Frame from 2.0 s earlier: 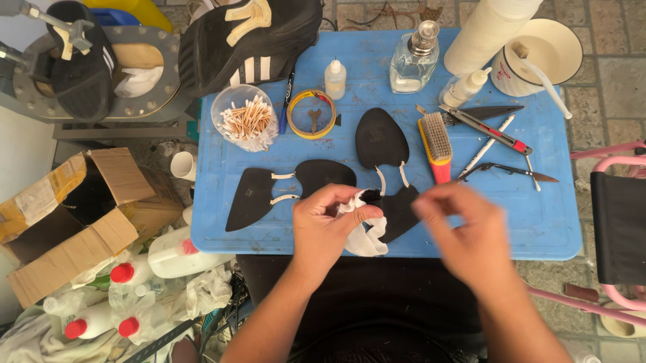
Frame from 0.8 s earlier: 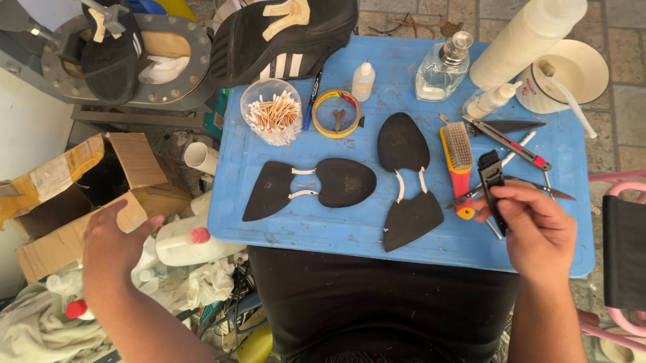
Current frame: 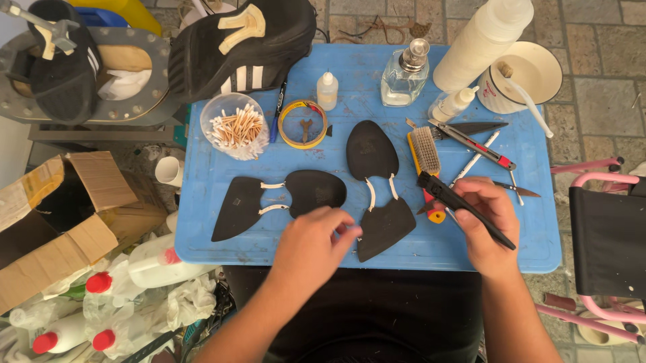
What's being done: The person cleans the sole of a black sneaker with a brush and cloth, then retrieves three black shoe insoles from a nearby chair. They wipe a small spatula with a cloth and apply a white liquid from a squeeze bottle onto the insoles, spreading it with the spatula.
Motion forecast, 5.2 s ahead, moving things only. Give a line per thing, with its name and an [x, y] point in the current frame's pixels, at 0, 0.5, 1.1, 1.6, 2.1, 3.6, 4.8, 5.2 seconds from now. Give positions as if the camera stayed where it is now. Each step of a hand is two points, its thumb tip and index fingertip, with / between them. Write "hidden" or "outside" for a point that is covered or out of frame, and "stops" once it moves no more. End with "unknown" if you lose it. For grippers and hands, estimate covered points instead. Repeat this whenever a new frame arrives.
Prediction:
black brush-tipped spatula: [464, 209] [461, 203] [479, 198] [504, 208] [469, 194] outside hidden hidden
large white squeeze bottle: [479, 46] [479, 46] [479, 46] [479, 46] [479, 46] [588, 196] [550, 206] [557, 204]
red and yellow wire brush: [426, 169] [426, 169] [426, 169] [426, 169] [426, 169] [448, 170] [437, 145] [410, 130]
bent black-handled knife: [497, 184] [497, 184] [497, 184] [497, 184] [497, 184] [497, 184] [497, 184] [508, 164]
black insole with white connecting strips: [380, 189] [380, 189] [380, 189] [380, 189] [384, 207] [388, 213] stops
left hand: [361, 234]/[348, 226] [356, 249]/[342, 248] [425, 195]/[427, 184] [371, 144]/[362, 133] [369, 168]/[375, 141] [435, 190]/[461, 181] [427, 137]/[433, 131] [462, 166]/[466, 162]
right hand: [461, 212]/[461, 189] [449, 207]/[450, 193] [487, 202]/[474, 188] [481, 205]/[479, 193] [462, 197]/[463, 179] [607, 203]/outside [554, 201]/[554, 185] [554, 199]/[560, 188]

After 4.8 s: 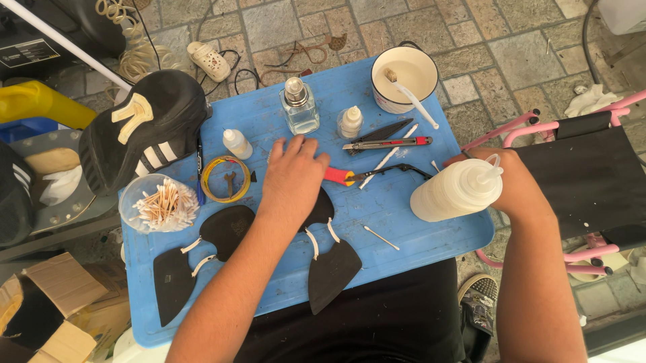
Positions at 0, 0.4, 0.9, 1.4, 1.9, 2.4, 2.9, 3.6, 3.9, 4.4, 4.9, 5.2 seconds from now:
black brush-tipped spatula: hidden hidden hidden hidden [447, 290] [319, 173] [306, 157] [379, 259] [377, 275] [451, 266] [425, 259] [410, 240]
large white squeeze bottle: [454, 192] [454, 191] [454, 191] [454, 191] [454, 191] [454, 191] [454, 191] [454, 191] [454, 191] [454, 191] [479, 191] [439, 194]
red and yellow wire brush: [329, 173] [297, 169] [297, 169] [297, 169] [297, 169] [298, 168] [291, 156] [290, 150] stops
bent black-handled knife: [402, 167] [409, 164] [380, 143] [195, 50] [273, 79] [282, 81] [271, 89] stops
black insole with white connecting strips: [322, 238] [322, 238] [322, 238] [322, 238] [322, 238] [322, 238] [322, 238] [309, 240] [288, 247] [301, 262] [246, 309] [246, 309]
cotton swab: [382, 238] [382, 238] [382, 238] [382, 238] [382, 238] [382, 238] [382, 238] [382, 238] [364, 270] [396, 301] stops
left hand: [318, 168]/[323, 161] [364, 181]/[368, 175] [340, 183]/[338, 175] [175, 131]/[175, 129] [244, 101]/[240, 91] [253, 116]/[250, 105] [234, 96]/[233, 94] [286, 229]/[278, 214] [265, 225]/[271, 213] [293, 224]/[295, 215] [495, 192]/[495, 166] [410, 215]/[408, 202]
right hand: [458, 185]/[453, 171] [455, 184]/[456, 173] [550, 150]/[553, 149] [554, 192]/[547, 202] [443, 275]/[427, 279] [325, 187]/[323, 170] [305, 174]/[307, 154] [358, 263]/[354, 250] [376, 282]/[376, 270] [427, 264]/[418, 272] [487, 218]/[431, 214] [475, 195]/[420, 181]

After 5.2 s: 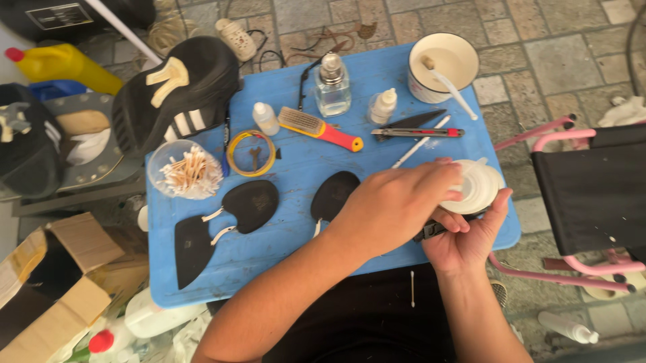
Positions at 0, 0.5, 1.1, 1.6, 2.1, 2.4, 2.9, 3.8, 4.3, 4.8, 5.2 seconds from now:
black brush-tipped spatula: [436, 228] [406, 230] [400, 226] [404, 225] [406, 225] [406, 225] [409, 223] [410, 222] [427, 207] [416, 194] [411, 218]
large white squeeze bottle: [468, 187] [442, 187] [434, 184] [429, 182] [429, 182] [429, 182] [432, 184] [430, 183] [439, 167] [426, 154] [417, 176]
left hand: [449, 196]/[449, 183] [384, 165]/[379, 157] [372, 199]/[373, 185] [360, 178]/[352, 175] [348, 175]/[353, 176] [349, 180]/[349, 174] [361, 185]/[353, 180] [230, 261]/[216, 275] [209, 321]/[211, 294] [304, 221]/[292, 200] [357, 158]/[356, 140]
right hand: [512, 187]/[453, 169] [477, 186]/[423, 175] [469, 185]/[420, 171] [462, 194]/[419, 174] [462, 193]/[419, 173] [463, 193]/[419, 174] [452, 194]/[422, 178] [453, 192]/[419, 177] [432, 173]/[419, 169] [412, 165]/[406, 151] [439, 161]/[401, 163]

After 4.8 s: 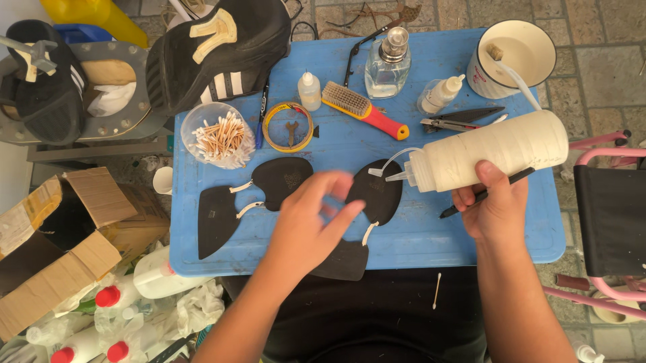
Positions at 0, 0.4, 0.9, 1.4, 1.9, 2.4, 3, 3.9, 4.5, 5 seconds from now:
black brush-tipped spatula: [482, 196] [469, 221] [472, 293] [473, 286] [477, 253] [474, 294] [461, 289] [474, 231] [491, 203] [488, 199]
large white squeeze bottle: [485, 152] [467, 174] [484, 218] [487, 213] [480, 209] [482, 221] [475, 213] [482, 187] [501, 160] [498, 155]
left hand: [359, 209]/[348, 184] [440, 147]/[444, 126] [479, 167]/[492, 153] [477, 200]/[475, 194] [460, 193]/[442, 203] [471, 183]/[492, 179] [451, 199]/[437, 207] [403, 151]/[409, 142] [323, 205]/[313, 206] [378, 190]/[363, 156]
right hand: [488, 163]/[476, 146] [515, 163]/[465, 158] [519, 191]/[439, 197] [527, 194]/[467, 196] [517, 203]/[468, 197] [512, 194]/[454, 198] [520, 201]/[460, 200] [526, 185]/[469, 173] [511, 164]/[478, 160] [502, 162]/[477, 156]

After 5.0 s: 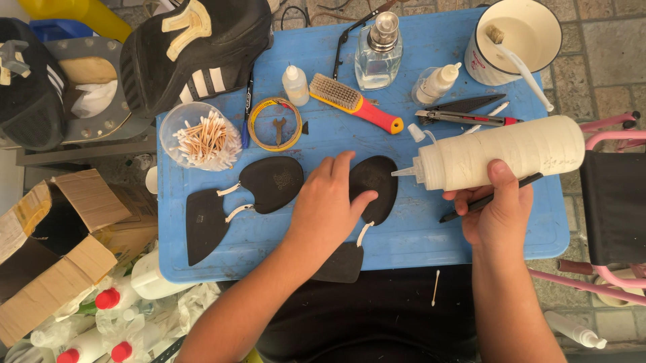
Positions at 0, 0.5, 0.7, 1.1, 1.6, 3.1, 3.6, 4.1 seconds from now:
black brush-tipped spatula: [487, 201] [482, 198] [481, 194] [485, 187] [487, 188] [483, 222] [479, 217] [470, 229]
large white squeeze bottle: [497, 153] [496, 155] [482, 154] [478, 151] [482, 150] [468, 184] [483, 171] [472, 173]
left hand: [369, 192]/[351, 157] [368, 177]/[363, 159] [365, 172]/[362, 162] [361, 170]/[359, 164] [364, 169]/[360, 166] [362, 166]/[359, 162] [366, 169]/[358, 158] [390, 214]/[382, 163]
right hand: [501, 161]/[474, 153] [479, 168]/[476, 149] [458, 167]/[467, 147] [447, 165]/[462, 145] [449, 166]/[464, 149] [445, 202]/[454, 187] [496, 172]/[467, 170] [528, 171]/[461, 165]

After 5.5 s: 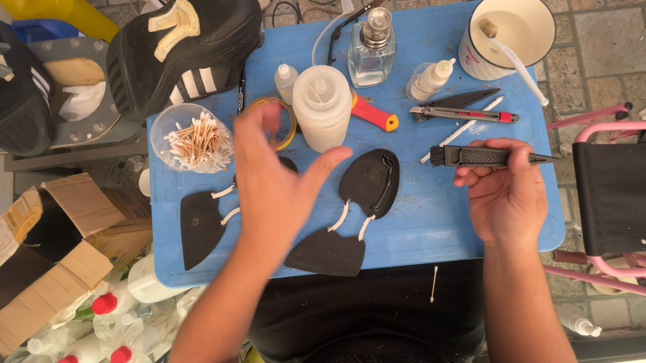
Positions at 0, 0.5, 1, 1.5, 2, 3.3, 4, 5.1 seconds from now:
black brush-tipped spatula: [490, 157] [465, 171] [425, 178] [417, 180] [435, 180] [425, 178] [404, 203] [406, 213]
black insole with white connecting strips: [352, 220] [360, 220] [361, 223] [360, 225] [359, 219] [366, 215] [364, 217] [361, 220]
left hand: [340, 151]/[279, 116] [367, 187]/[364, 152] [367, 187]/[370, 147] [367, 186]/[368, 147] [373, 185]/[364, 148] [381, 223]/[365, 149] [379, 224]/[360, 158] [368, 234]/[359, 175]
right hand: [526, 153]/[495, 148] [448, 174]/[460, 160] [409, 174]/[417, 166] [407, 176]/[416, 168] [433, 183]/[421, 173] [430, 186]/[412, 179] [417, 204]/[405, 195] [422, 219]/[401, 209]

